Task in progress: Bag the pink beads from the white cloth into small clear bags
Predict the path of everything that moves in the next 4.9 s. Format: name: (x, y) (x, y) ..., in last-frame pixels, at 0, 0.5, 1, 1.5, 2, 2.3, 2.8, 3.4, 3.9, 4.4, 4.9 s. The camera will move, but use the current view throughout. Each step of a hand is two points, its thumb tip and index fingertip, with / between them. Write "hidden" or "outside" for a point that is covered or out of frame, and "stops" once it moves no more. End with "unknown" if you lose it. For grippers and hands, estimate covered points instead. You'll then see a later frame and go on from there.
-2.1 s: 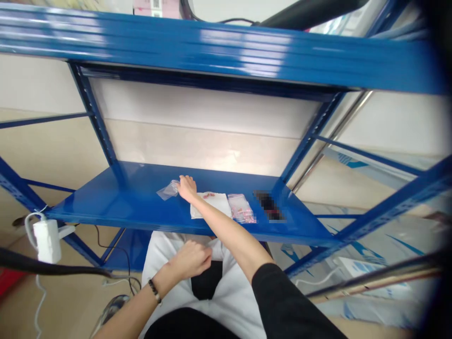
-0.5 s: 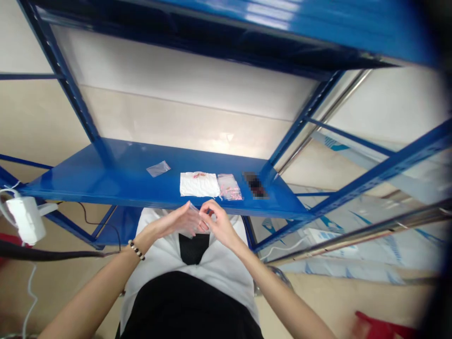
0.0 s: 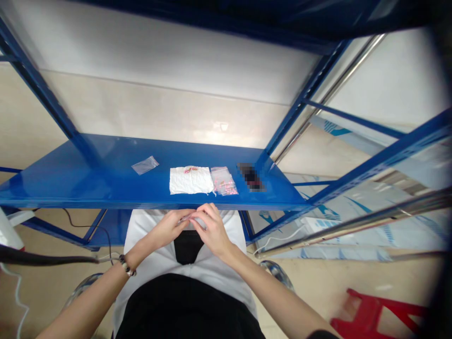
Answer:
small clear plastic bag: (192, 220) (187, 223) (186, 225) (189, 226) (187, 225) (185, 223) (182, 222) hidden hidden hidden (189, 223)
left hand: (192, 220)/(200, 216) (191, 222)/(198, 215) (191, 221)/(195, 220) (191, 224)/(196, 212) (191, 229)/(197, 221) (188, 222)/(194, 215) (187, 220)/(195, 209) (187, 228)/(192, 225) (194, 232)/(195, 233) (189, 225)/(189, 225) (189, 213)/(185, 215)
right hand: (194, 220)/(191, 219) (197, 224)/(193, 226) (196, 222)/(186, 220) (198, 227)/(185, 225) (193, 236)/(182, 236) (194, 230)/(179, 224) (197, 227)/(182, 222) (193, 235)/(180, 234) (189, 246)/(189, 247) (189, 238)/(182, 237) (206, 222)/(196, 226)

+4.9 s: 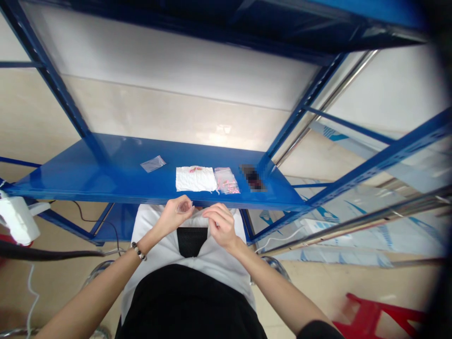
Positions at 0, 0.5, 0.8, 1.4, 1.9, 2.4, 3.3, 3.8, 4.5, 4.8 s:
small clear plastic bag: (195, 217) (189, 215) (188, 217) (187, 217) (187, 213) (182, 215) (183, 217) (184, 218) (182, 217) (182, 214)
right hand: (211, 216)/(202, 219) (208, 167)/(204, 161) (194, 165)/(192, 164) (191, 169)/(188, 170) (182, 195)/(181, 197) (194, 166)/(192, 167) (187, 170)/(188, 172) (182, 198)/(181, 200) (196, 170)/(194, 171) (195, 168)/(194, 170)

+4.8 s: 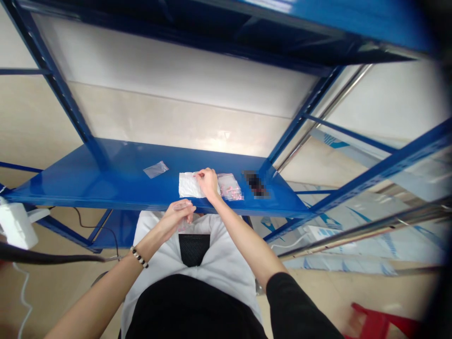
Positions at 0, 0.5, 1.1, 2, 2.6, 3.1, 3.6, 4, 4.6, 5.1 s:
left hand: (197, 208)/(192, 210) (197, 209)/(193, 210) (199, 211)/(194, 213) (199, 211)/(194, 214) (200, 212)/(195, 213) (199, 212)/(195, 213) (200, 213)/(195, 213) (200, 212)/(195, 213) (200, 212)/(195, 214) (201, 219)/(198, 217)
right hand: (198, 175)/(197, 177) (189, 183)/(188, 184) (196, 174)/(193, 175) (185, 196)/(186, 198) (198, 172)/(194, 173) (188, 177)/(187, 178) (196, 182)/(195, 184) (198, 174)/(199, 173) (193, 176)/(192, 174) (190, 213)/(190, 209)

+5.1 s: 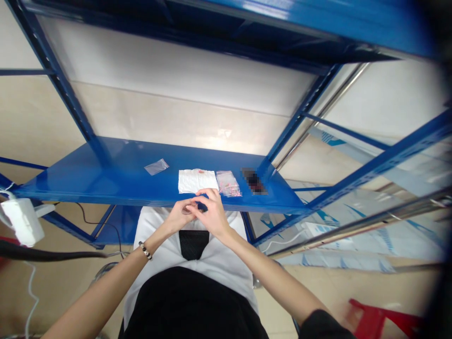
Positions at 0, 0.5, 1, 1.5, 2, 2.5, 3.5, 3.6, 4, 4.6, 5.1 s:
small clear plastic bag: (191, 221) (200, 229) (207, 219) (203, 217) (204, 216) (203, 215) (204, 219) stops
left hand: (201, 212)/(197, 211) (211, 226)/(214, 219) (213, 227)/(216, 223) (199, 204)/(199, 208) (200, 205)/(198, 208) (198, 204)/(196, 207) (202, 210)/(202, 212) (202, 210)/(201, 212) (202, 209)/(201, 212) stops
right hand: (190, 206)/(190, 202) (207, 210)/(206, 212) (213, 204)/(212, 199) (210, 206)/(209, 212) (212, 204)/(211, 211) (212, 205)/(209, 211) (209, 207)/(207, 215) (208, 208)/(207, 215) (208, 209)/(208, 217) (207, 210)/(208, 219) (206, 211)/(208, 221)

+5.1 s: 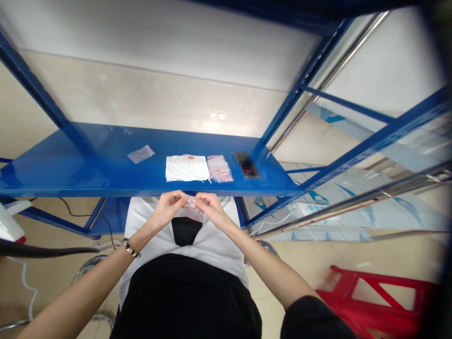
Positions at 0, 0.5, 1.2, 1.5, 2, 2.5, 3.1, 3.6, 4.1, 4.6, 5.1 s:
small clear plastic bag: (191, 209) (192, 203) (189, 206) (192, 207) (222, 156) (218, 165) stops
small clear plastic bag: (141, 153) (141, 153) (141, 153) (141, 153) (141, 153) (141, 153) (141, 153) (141, 153) (147, 155) (178, 209) (183, 216)
left hand: (190, 198)/(189, 203) (187, 195)/(187, 200) (189, 200)/(189, 206) (192, 200)/(192, 203) (198, 207)/(196, 209) (198, 206)/(196, 208) (168, 181)/(173, 186) (156, 168)/(162, 164) (155, 156)/(151, 151) (180, 204)/(180, 205) (191, 217)/(194, 213)
right hand: (193, 198)/(196, 209) (195, 196)/(195, 204) (195, 197)/(193, 207) (197, 195)/(196, 205) (228, 145)/(225, 150) (226, 150)/(224, 145) (184, 197)/(172, 192) (192, 219)/(180, 220) (195, 223)/(188, 225) (195, 213)/(187, 205) (192, 213)/(189, 215)

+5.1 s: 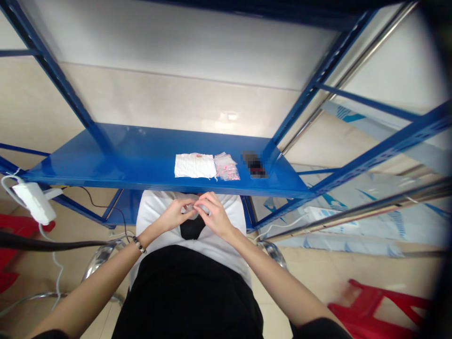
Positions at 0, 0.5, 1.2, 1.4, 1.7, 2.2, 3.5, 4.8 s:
small clear plastic bag: (189, 209) (190, 211) (187, 211) hidden hidden hidden (186, 195) (186, 195)
left hand: (197, 211)/(200, 208) (198, 214)/(200, 213) (191, 208)/(194, 205) (190, 211)/(194, 209) (189, 214)/(193, 215) (194, 218)/(195, 219) (198, 186)/(191, 192) (196, 188)/(189, 191)
right hand: (197, 207)/(194, 209) (201, 214)/(191, 212) (199, 216)/(185, 210) (195, 222)/(183, 216) (192, 226)/(188, 226) (189, 231)/(190, 230) (206, 154)/(201, 153) (188, 170)/(186, 171)

